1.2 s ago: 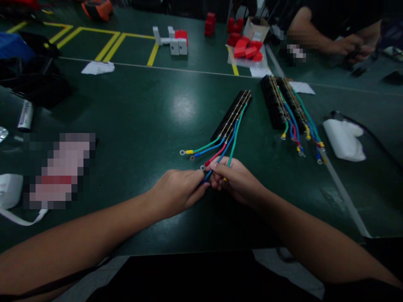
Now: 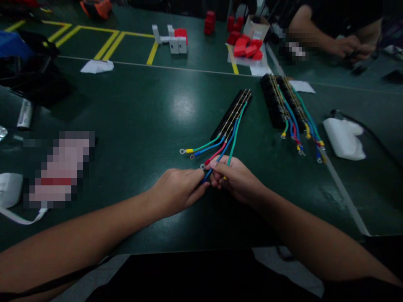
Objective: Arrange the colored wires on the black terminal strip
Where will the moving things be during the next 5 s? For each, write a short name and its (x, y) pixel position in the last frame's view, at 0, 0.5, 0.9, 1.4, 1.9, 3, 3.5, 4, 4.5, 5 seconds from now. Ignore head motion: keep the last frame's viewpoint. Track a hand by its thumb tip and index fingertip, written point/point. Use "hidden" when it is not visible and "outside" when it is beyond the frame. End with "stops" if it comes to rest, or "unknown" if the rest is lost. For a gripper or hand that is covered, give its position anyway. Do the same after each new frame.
left hand: (207, 186)/(204, 184) (206, 186)/(203, 184) (205, 184)/(203, 184) (205, 183)/(201, 184) (206, 186)/(199, 187) (211, 177)/(216, 187) (211, 181)/(211, 188) (213, 181)/(209, 189) (213, 180)/(214, 188) (213, 180)/(214, 189)
right hand: (208, 163)/(212, 171) (208, 164)/(211, 171) (208, 163)/(212, 171) (208, 164)/(211, 171) (208, 163)/(213, 173) (211, 160)/(223, 174) (210, 161)/(213, 170) stops

